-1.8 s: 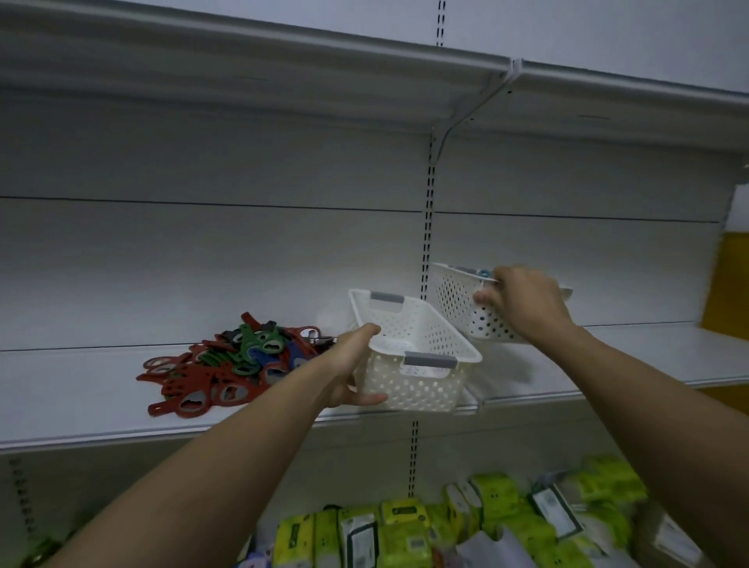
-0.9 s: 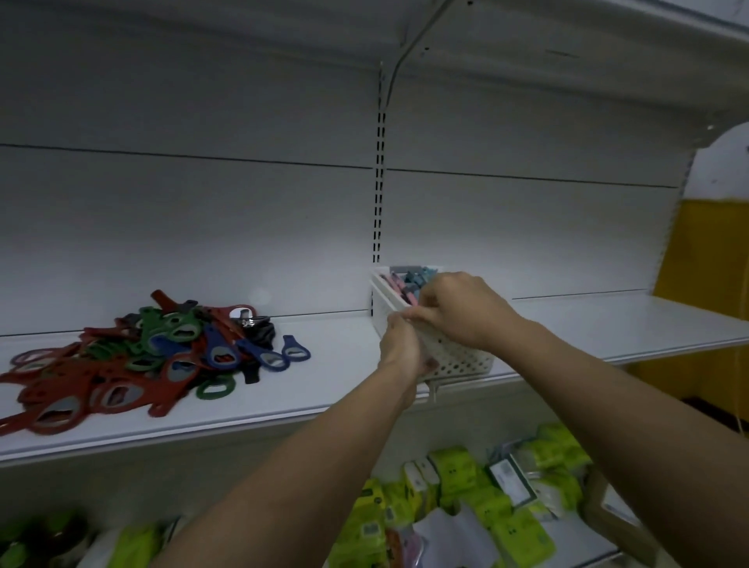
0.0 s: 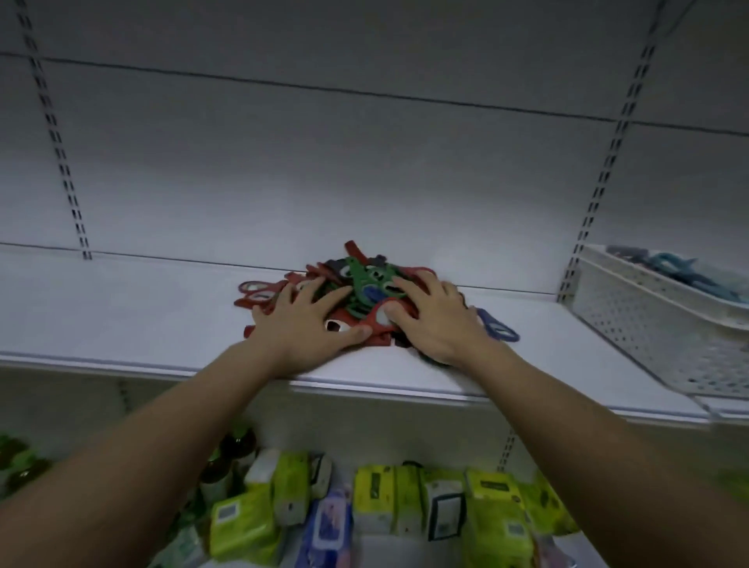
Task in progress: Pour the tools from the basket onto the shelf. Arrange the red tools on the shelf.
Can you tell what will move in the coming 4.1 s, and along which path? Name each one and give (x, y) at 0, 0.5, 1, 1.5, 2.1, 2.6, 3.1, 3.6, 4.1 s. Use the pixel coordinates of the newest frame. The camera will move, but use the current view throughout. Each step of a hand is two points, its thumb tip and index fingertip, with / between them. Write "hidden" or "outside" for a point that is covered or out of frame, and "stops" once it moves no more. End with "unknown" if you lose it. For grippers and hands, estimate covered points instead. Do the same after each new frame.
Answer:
thick stack of red bottle openers: hidden hidden hidden hidden hidden hidden hidden (354, 269) (361, 255)
green bottle opener: hidden hidden (367, 281) (367, 281) (382, 300) (415, 316) stops
left hand: (372, 325)/(348, 284) (249, 276)/(244, 269) (301, 263)/(282, 236) (329, 285)/(338, 265) (332, 276)/(325, 276) (332, 271)/(322, 266) (342, 255)/(330, 254) (354, 253)/(361, 255) (373, 259)/(375, 235)
right hand: (384, 304)/(390, 278) (448, 304)/(439, 290) (390, 251)/(391, 258) (376, 272)/(373, 279) (359, 280)/(354, 276) (369, 266)/(380, 264) (356, 287)/(362, 277) (379, 291)/(361, 276) (367, 233)/(365, 229)

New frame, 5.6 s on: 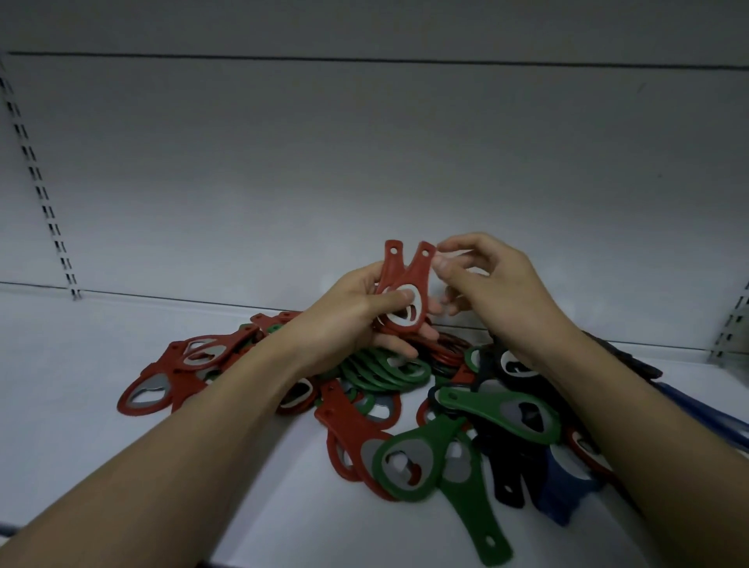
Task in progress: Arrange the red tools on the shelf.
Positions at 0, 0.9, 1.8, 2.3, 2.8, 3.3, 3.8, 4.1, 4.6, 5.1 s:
thick stack of red bottle openers: (403, 293) (361, 275) (371, 271) (362, 273) (399, 289) (368, 270) (381, 278) (386, 281) (346, 272) (399, 287)
red bottle opener: hidden hidden (432, 338) (441, 302) (414, 285) hidden hidden hidden hidden hidden
red bottle opener: hidden hidden hidden hidden hidden (424, 337) (430, 287) (399, 279) hidden hidden
red bottle opener: hidden hidden hidden hidden hidden hidden (439, 347) (439, 347) (431, 340) (419, 288)
left hand: (415, 290)/(429, 280) (355, 255)/(385, 255) (372, 247)/(398, 258) (379, 258)/(390, 255) (427, 305)/(433, 286) (400, 276)/(391, 267) (411, 271)/(414, 273) (417, 283)/(416, 277) (347, 241)/(369, 256) (405, 259)/(419, 269)
right hand: (438, 257)/(436, 249) (433, 306)/(431, 319) (431, 303)/(422, 311) (427, 290)/(431, 280) (418, 278)/(420, 273) (420, 344)/(422, 333) (424, 266)/(422, 264) (435, 269)/(432, 261) (425, 348)/(428, 335) (426, 280)/(421, 268)

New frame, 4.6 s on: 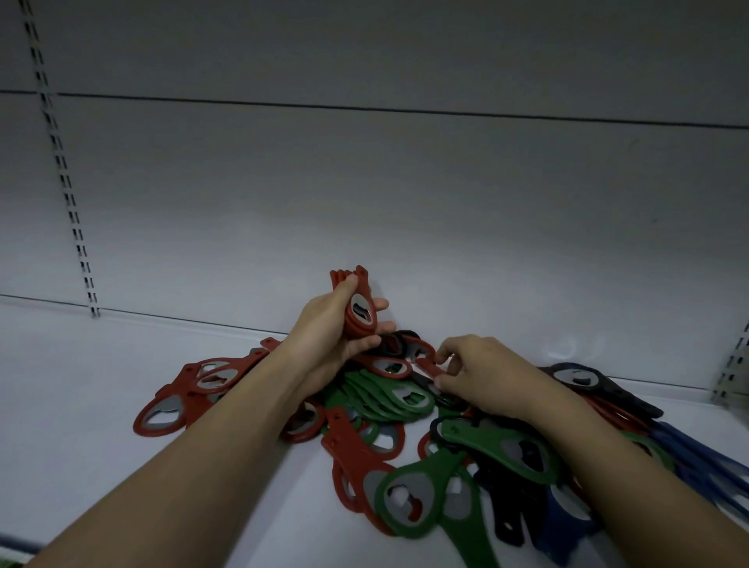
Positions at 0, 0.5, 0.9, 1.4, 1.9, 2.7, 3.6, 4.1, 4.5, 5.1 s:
thick stack of red bottle openers: (356, 302) (406, 319) (328, 287) (325, 289) (321, 290) (333, 294) (337, 292) (330, 296) (335, 298) (343, 297)
black bottle opener: hidden hidden hidden hidden (398, 343) (401, 341) (404, 341) (472, 295) (550, 375) hidden
red bottle opener: (435, 371) (425, 324) hidden hidden hidden hidden hidden hidden hidden hidden
red bottle opener: hidden hidden (408, 344) (405, 323) (402, 301) (473, 435) stops
left hand: (358, 274)/(378, 288) (412, 293)/(425, 302) (336, 267)/(346, 271) (329, 269)/(337, 272) (326, 269)/(332, 273) (337, 275)/(343, 277) (340, 272)/(350, 274) (334, 274)/(342, 276) (340, 280)/(345, 279) (347, 278)/(355, 274)
right hand: (430, 378)/(432, 365) (432, 313)/(427, 301) (425, 321)/(413, 302) (429, 350)/(408, 338) (414, 304)/(415, 294) (447, 340)/(430, 327) (467, 354)/(440, 338) (511, 295)/(500, 283) (525, 288)/(522, 292) (479, 330)/(475, 337)

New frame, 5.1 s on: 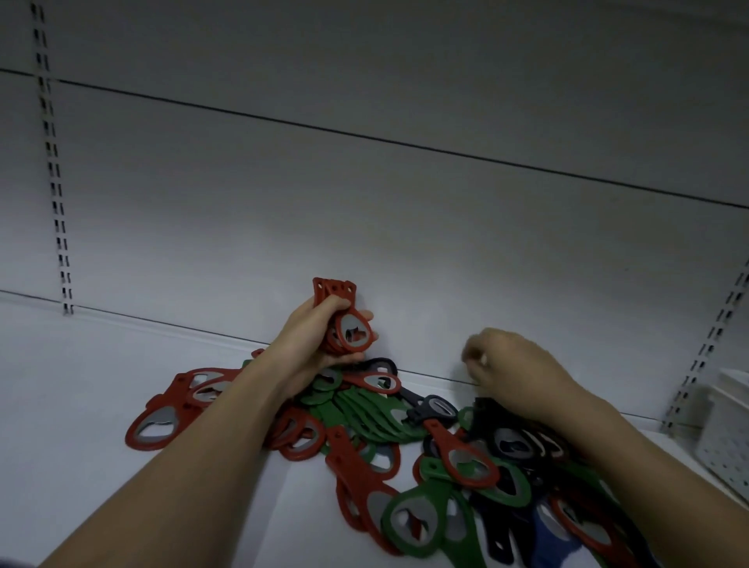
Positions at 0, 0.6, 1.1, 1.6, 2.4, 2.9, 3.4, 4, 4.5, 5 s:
thick stack of red bottle openers: (343, 316) (348, 314) (364, 313) (394, 327) (378, 333) (402, 353) (349, 309) (336, 310) (358, 318) (318, 294)
red bottle opener: (465, 457) (465, 457) (465, 457) (465, 457) (426, 363) (420, 368) hidden hidden hidden hidden
red bottle opener: (374, 381) (401, 376) (424, 309) (411, 329) hidden hidden hidden hidden hidden hidden
red bottle opener: (366, 491) (366, 491) (366, 491) (366, 491) (366, 491) (366, 491) (366, 491) (368, 466) (434, 345) (336, 289)
left hand: (350, 299)/(356, 294) (379, 322)/(366, 322) (400, 309)/(389, 315) (419, 346)/(411, 334) (406, 323)/(405, 329) (427, 367)/(431, 345) (384, 313)/(380, 304) (369, 312)/(361, 304) (385, 318)/(386, 308) (356, 298)/(346, 283)
right hand: (469, 356)/(465, 362) (414, 370)/(408, 362) (434, 324)/(430, 316) (411, 345)/(422, 346) (439, 323)/(444, 314) (419, 322)/(441, 313) (362, 387)/(366, 398) (333, 414)/(339, 407) (453, 305)/(445, 304) (368, 371)/(367, 377)

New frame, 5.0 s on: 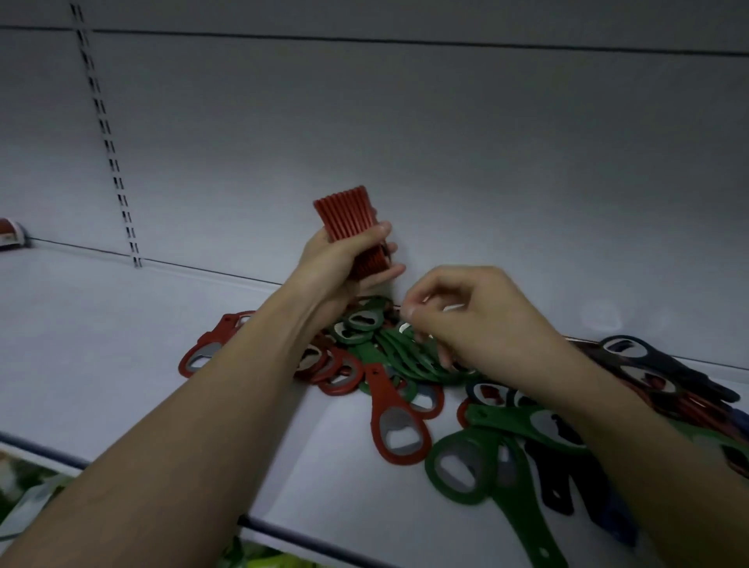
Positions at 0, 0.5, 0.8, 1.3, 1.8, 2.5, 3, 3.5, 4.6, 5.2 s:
thick stack of red bottle openers: (353, 231) (357, 237) (397, 256) (420, 272) (112, 267) (83, 271) (106, 267) (95, 250) (106, 259) (107, 260)
red bottle opener: (397, 422) (404, 395) (478, 278) (442, 268) hidden hidden hidden hidden hidden hidden
left hand: (393, 232)/(383, 219) (390, 240)/(382, 224) (428, 266)/(431, 244) (463, 303)/(464, 267) (186, 275)/(207, 256) (148, 274)/(189, 267) (178, 288)/(183, 276) (132, 283)/(113, 256) (124, 284)/(108, 262) (158, 254)/(110, 245)
right hand: (405, 305)/(403, 311) (366, 349)/(371, 335) (479, 241)/(480, 231) (461, 245)/(457, 234) (260, 288)/(300, 308) (174, 250)/(160, 234) (183, 257)/(195, 252) (145, 325)/(150, 318) (147, 317)/(149, 309) (154, 275)/(156, 275)

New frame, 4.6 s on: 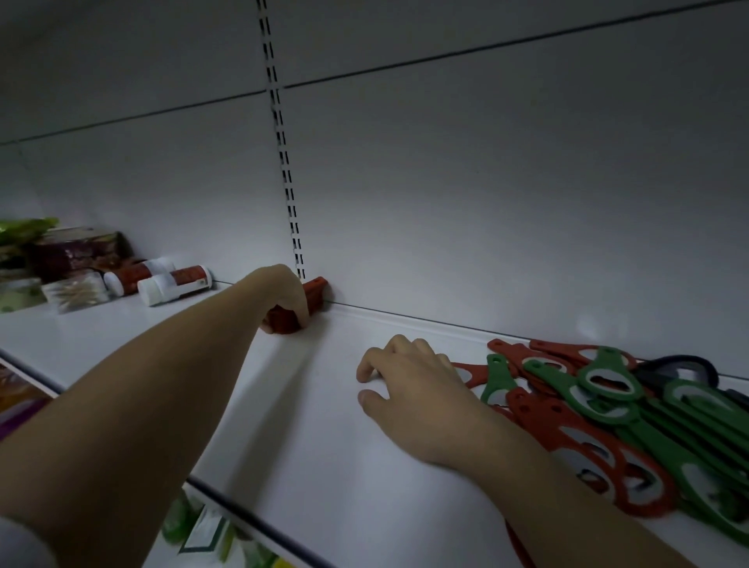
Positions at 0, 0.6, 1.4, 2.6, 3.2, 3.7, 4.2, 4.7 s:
small bunch of red bottle openers: hidden hidden (443, 402) (428, 335) (430, 328) (432, 336) (429, 331) (431, 345)
red bottle opener: hidden hidden (478, 413) (484, 299) (431, 329) hidden hidden hidden
red bottle opener: hidden hidden (571, 471) (571, 471) (571, 471) (556, 453) (527, 450) (487, 315)
left hand: (305, 328)/(288, 305) (333, 296)/(288, 288) (460, 379)/(448, 336) (437, 305)/(460, 318) (428, 332)/(441, 318) (431, 347)/(442, 321) (432, 335)/(437, 304) (436, 328)/(458, 326)
right hand: (357, 376)/(352, 364) (369, 331)/(363, 329) (473, 338)/(466, 353) (498, 279)/(487, 287) (489, 355)/(504, 356) (512, 427)/(537, 422) (479, 427)/(503, 419) (510, 285)/(492, 284)

